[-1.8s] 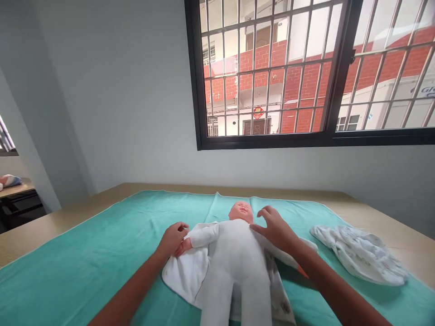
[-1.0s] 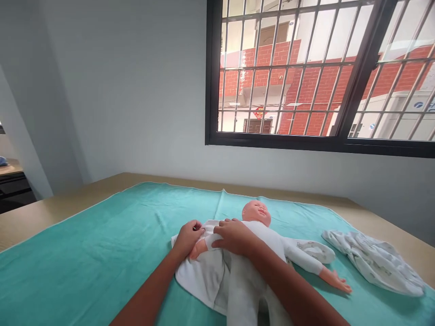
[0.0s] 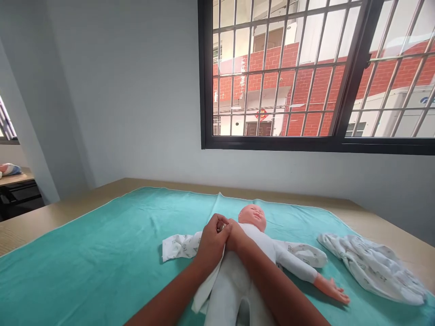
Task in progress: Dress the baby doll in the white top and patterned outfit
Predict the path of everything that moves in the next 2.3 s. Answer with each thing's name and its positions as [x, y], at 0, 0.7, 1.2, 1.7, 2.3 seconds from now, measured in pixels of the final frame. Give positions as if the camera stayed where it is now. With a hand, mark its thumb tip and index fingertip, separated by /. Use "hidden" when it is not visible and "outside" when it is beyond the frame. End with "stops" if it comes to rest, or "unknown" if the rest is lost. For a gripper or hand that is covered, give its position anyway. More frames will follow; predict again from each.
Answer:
baby doll: [248, 257] [250, 259] [236, 261] [230, 262] [227, 258]
white long-sleeved baby top: [207, 276] [209, 251] [213, 263] [222, 248] [224, 241]
left hand: [230, 223]/[228, 226] [245, 234]/[244, 229] [231, 218]/[236, 214] [269, 285]/[275, 277] [257, 296]/[230, 298]
right hand: [218, 236]/[216, 236] [261, 232]/[268, 244] [251, 250]/[240, 230] [248, 251]/[239, 239] [248, 251]/[241, 241]

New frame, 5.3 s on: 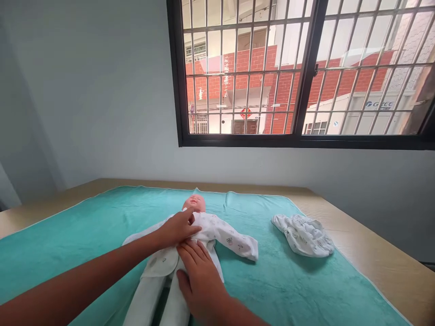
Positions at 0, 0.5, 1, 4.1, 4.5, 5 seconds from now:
baby doll: [182, 254] [178, 256] [177, 257] [172, 254] stops
white long-sleeved baby top: [200, 235] [189, 242] [186, 244] [168, 248] stops
patterned baby pants: [304, 235] [304, 235] [304, 235] [183, 248] [160, 261] [174, 253]
left hand: [198, 223]/[201, 215] [193, 210]/[195, 212] unknown
right hand: [180, 274]/[175, 249] [177, 274]/[182, 279] [184, 262]/[189, 273] [187, 254]/[191, 233] [161, 246]/[161, 229] [182, 269]/[172, 229]

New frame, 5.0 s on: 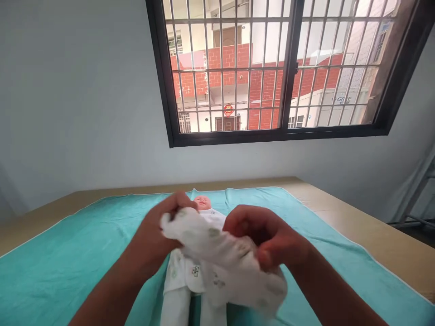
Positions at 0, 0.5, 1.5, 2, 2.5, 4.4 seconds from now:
patterned baby pants: hidden hidden [179, 251] [185, 261] [176, 261] [184, 261]
left hand: [203, 228]/[184, 220] [171, 279]/[179, 241] [198, 224]/[198, 230] [209, 234]/[208, 235] [208, 249]/[211, 243] [204, 270]/[217, 248]
right hand: [259, 276]/[222, 235] [265, 191]/[254, 211] [229, 218]/[212, 235] [224, 212]/[208, 223] unknown

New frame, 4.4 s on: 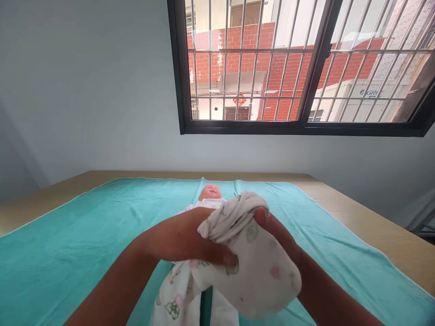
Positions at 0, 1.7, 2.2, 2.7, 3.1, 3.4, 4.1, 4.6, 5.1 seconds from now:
baby doll: [211, 197] [211, 197] [211, 197] [211, 197] [211, 197] [205, 256] [211, 243] stops
patterned baby pants: [238, 254] hidden outside outside outside outside outside outside outside

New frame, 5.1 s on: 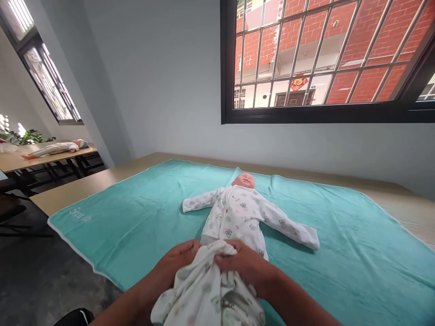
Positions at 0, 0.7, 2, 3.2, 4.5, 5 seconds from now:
patterned baby pants: [207, 290] [208, 286] [193, 289] [195, 296] outside [159, 317]
left hand: [201, 246]/[200, 261] [195, 255]/[208, 243] [192, 251]/[197, 248] [182, 275]/[186, 252] unknown
right hand: [212, 264]/[206, 262] [210, 259]/[200, 252] [201, 312]/[182, 288] [188, 285]/[185, 270] [180, 310]/[186, 299] [170, 319]/[183, 298]

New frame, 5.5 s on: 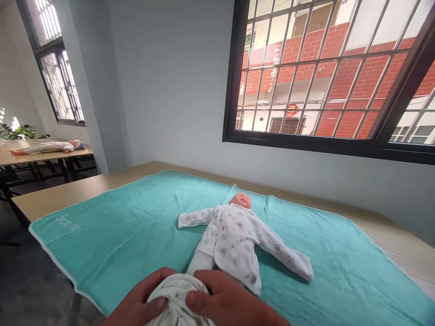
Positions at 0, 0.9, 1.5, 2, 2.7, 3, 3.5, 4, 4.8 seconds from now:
white long-sleeved baby top: [233, 237] [235, 231] [270, 253] [271, 260] [271, 263] [266, 261] [261, 261] [264, 254] [261, 239]
patterned baby pants: [177, 302] [188, 292] [195, 286] stops
left hand: [172, 290]/[178, 288] [221, 223]/[224, 215] [198, 207]/[198, 209] [202, 220]/[204, 210] [185, 224]/[180, 229] [209, 217]/[213, 209] [205, 215]/[206, 212] [207, 222]/[209, 210] [213, 227]/[208, 235]
right hand: [187, 303]/[184, 306] [241, 250]/[241, 242] [302, 252]/[294, 251] [301, 289]/[312, 311] [315, 280]/[336, 301] [281, 247]/[281, 245] [271, 254]/[272, 236] [278, 249]/[282, 244] [264, 240]/[265, 233]

